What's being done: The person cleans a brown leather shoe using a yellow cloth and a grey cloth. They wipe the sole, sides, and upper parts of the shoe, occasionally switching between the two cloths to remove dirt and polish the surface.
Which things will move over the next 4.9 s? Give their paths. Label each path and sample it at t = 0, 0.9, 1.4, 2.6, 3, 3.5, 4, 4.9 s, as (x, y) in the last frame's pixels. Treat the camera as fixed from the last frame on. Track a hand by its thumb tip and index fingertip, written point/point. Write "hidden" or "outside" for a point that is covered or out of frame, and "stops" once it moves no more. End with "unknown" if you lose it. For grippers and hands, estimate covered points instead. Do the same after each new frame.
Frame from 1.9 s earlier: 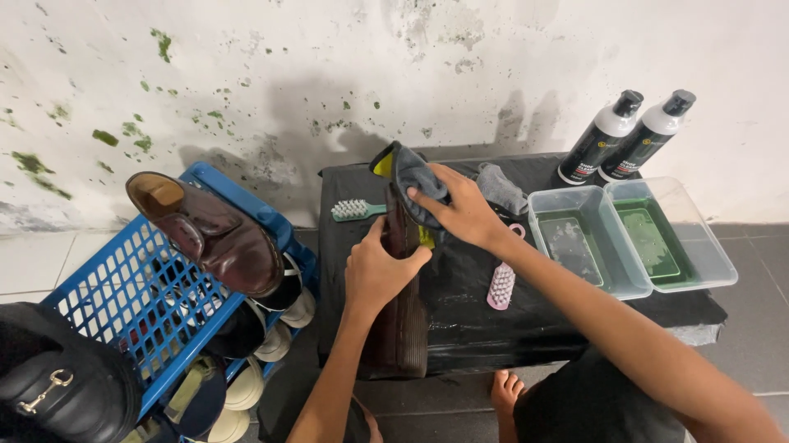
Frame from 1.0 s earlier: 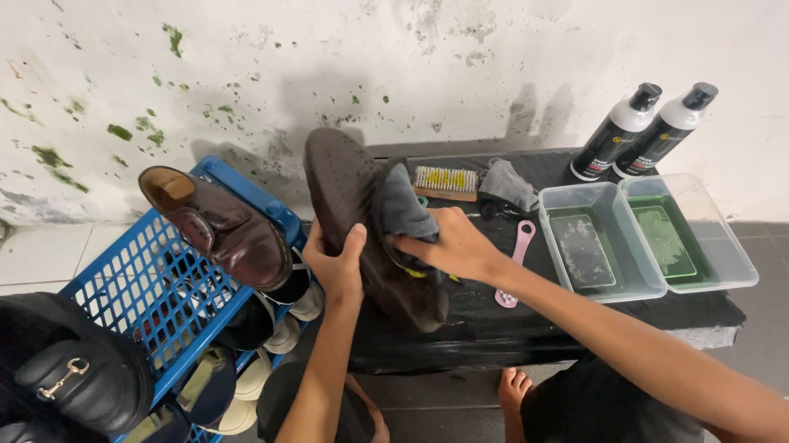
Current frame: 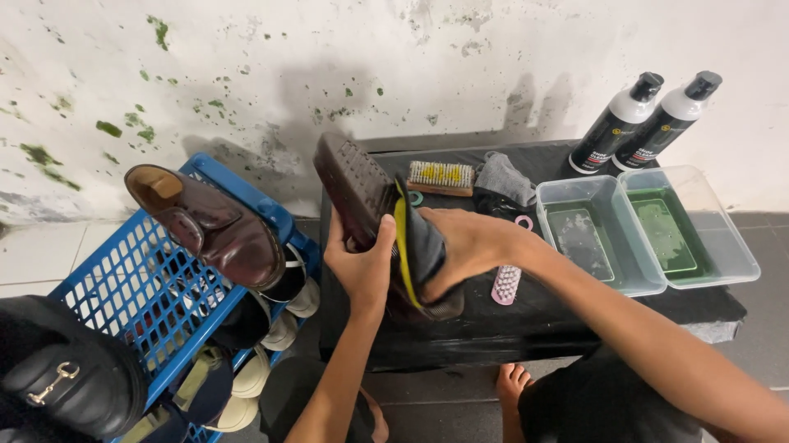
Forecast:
brown leather shoe: (376, 221) (402, 259) (380, 239) (407, 305) (406, 300) stops
dark grey cloth with yellow backing: (418, 246) (433, 164) (397, 267) (428, 200) (407, 203) (421, 231) (418, 236) (411, 223)
left hand: (392, 214)/(338, 190) (381, 234)/(383, 236) (360, 221)/(361, 223) (404, 221)/(400, 190) (380, 226)/(359, 188) (381, 226)/(358, 189) (392, 229)/(378, 197) (389, 220)/(390, 200)
right hand: (423, 302)/(417, 235) (442, 197)/(432, 151) (419, 280)/(406, 270) (427, 228)/(422, 189) (427, 226)/(396, 185) (454, 241)/(412, 209) (456, 254)/(421, 225) (430, 238)/(405, 195)

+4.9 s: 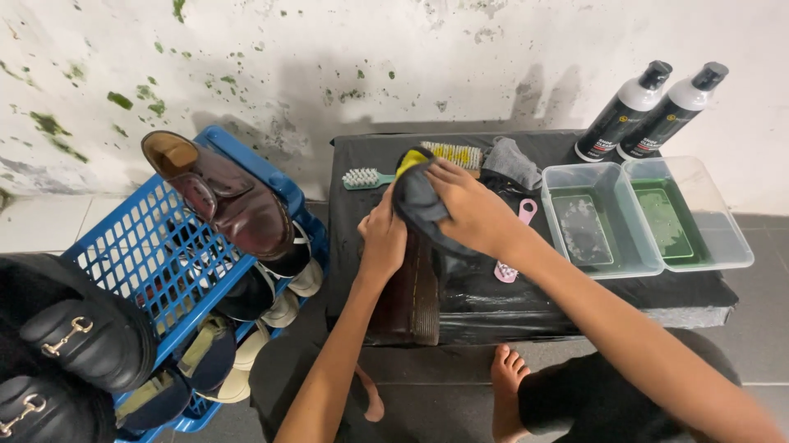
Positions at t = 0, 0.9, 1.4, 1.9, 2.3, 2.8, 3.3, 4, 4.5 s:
brown leather shoe: (411, 273) (420, 276) (419, 282) (418, 278) (421, 252) (417, 249) (416, 248) (416, 239) (421, 251)
dark grey cloth with yellow backing: (422, 199) (417, 181) (430, 218) (443, 231) (481, 161) (443, 246) (456, 243) (454, 268) (506, 243)
left hand: (401, 195)/(400, 179) (390, 202)/(393, 192) (398, 201)/(395, 193) (393, 213)/(395, 196) (393, 204)/(393, 193) stops
right hand: (439, 214)/(418, 172) (426, 220)/(413, 185) (440, 261)/(433, 242) (451, 274)/(451, 268) (463, 181)/(466, 193) (452, 277)/(420, 234) (438, 281)/(441, 251) (440, 324)/(452, 253) (499, 268)/(503, 237)

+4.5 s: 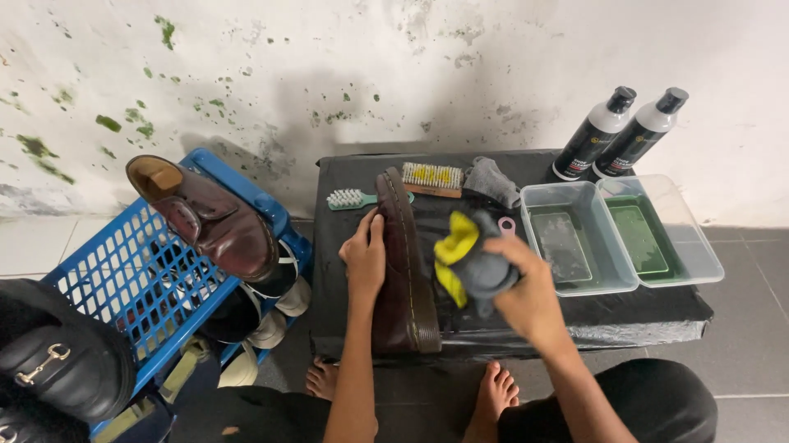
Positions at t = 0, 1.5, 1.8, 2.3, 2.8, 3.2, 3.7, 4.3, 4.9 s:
yellow cloth with light grey backing: (492, 183) (479, 177) (476, 171) (466, 170) (463, 203) (430, 223) (455, 221) (470, 235) (492, 176)
left hand: (377, 218)/(377, 210) (366, 238)/(358, 233) (360, 251)/(356, 240) (362, 288)/(376, 228) (378, 259)/(389, 240) (398, 260)/(405, 244) (389, 270)/(403, 253) (397, 267)/(406, 254) (398, 268)/(406, 253)
right hand: (475, 281)/(478, 251) (479, 199)/(476, 153) (493, 174)/(486, 146) (467, 177)/(473, 150) (482, 182)/(471, 181) (441, 216)/(437, 191) (472, 213)/(476, 199) (490, 219)/(488, 213) (531, 132)/(532, 122)

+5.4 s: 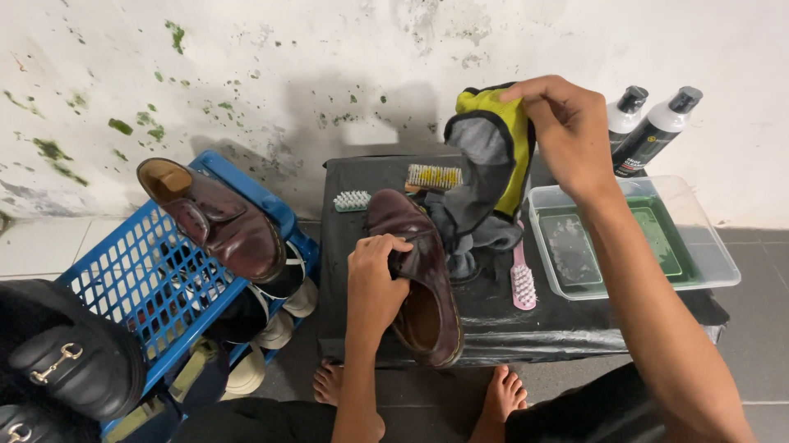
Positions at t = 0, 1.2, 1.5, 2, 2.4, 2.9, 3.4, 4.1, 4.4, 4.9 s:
yellow cloth with light grey backing: (489, 160) (490, 179) (453, 202) (465, 203) (462, 205) (469, 210) (466, 214) (462, 208) (457, 213) (476, 223)
left hand: (397, 284)/(406, 253) (401, 269)/(409, 256) (397, 274)/(408, 257) (399, 273)/(408, 257) (398, 269)/(404, 259) (390, 269)/(405, 257) (377, 270)/(404, 259) (373, 280)/(388, 266) (379, 271)/(401, 255) (373, 267)/(397, 252)
right hand: (530, 99)/(502, 102) (507, 126)/(495, 129) (456, 171)/(465, 135) (450, 235)/(450, 234) (450, 239)/(434, 222) (465, 263)/(425, 237) (450, 266)/(420, 253) (452, 226)/(444, 199) (435, 250)/(417, 233) (454, 275)/(447, 278)

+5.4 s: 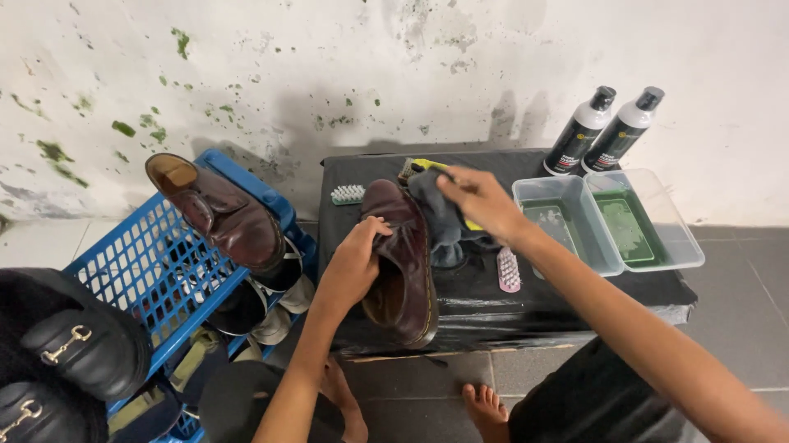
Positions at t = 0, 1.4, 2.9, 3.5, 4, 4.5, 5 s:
yellow cloth with light grey backing: (441, 199) (455, 192) (440, 202) (431, 201) (428, 205) (433, 192) (435, 187)
left hand: (368, 250)/(385, 238) (395, 265)/(397, 228) (377, 246)/(396, 215) (377, 241)/(392, 214) (371, 241)/(389, 213) (371, 242)/(396, 214) (373, 245)/(397, 216)
right hand: (435, 180)/(426, 174) (474, 189)/(467, 176) (427, 236)/(399, 217) (424, 259)/(406, 229) (423, 239)/(408, 230) (417, 223)/(411, 213) (424, 210)/(405, 200)

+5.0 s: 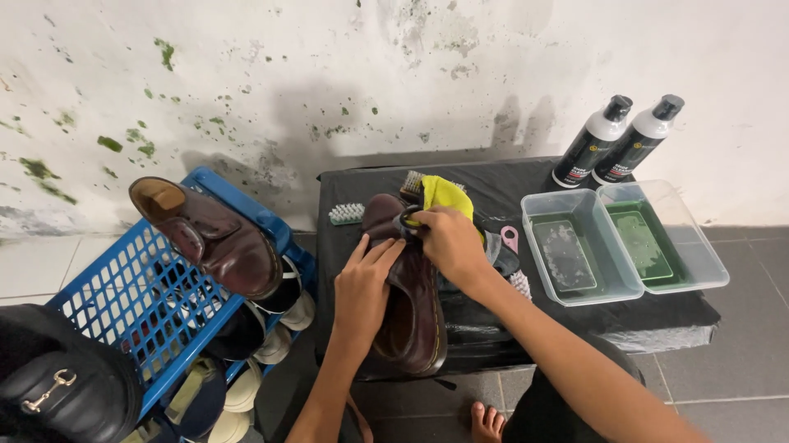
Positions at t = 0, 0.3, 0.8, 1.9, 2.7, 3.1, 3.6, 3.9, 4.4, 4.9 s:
yellow cloth with light grey backing: (445, 206) (445, 211) (449, 219) (443, 229) (447, 205) (445, 221) (442, 198) (450, 226) (432, 198) (448, 223)
left hand: (381, 271)/(406, 240) (380, 267)/(404, 237) (379, 267)/(405, 240) (380, 268)/(408, 240) (384, 275)/(414, 246) (377, 272)/(415, 243) (388, 277)/(418, 248) (379, 274)/(416, 243) (387, 268)/(417, 247) (386, 271)/(421, 250)
right hand: (433, 230)/(413, 219) (442, 240)/(425, 238) (441, 234)/(446, 221) (435, 262)/(439, 261) (427, 228)/(421, 218) (441, 254)/(445, 246) (433, 221)/(421, 211) (443, 242)/(446, 239) (409, 215)/(397, 209) (438, 236)/(441, 234)

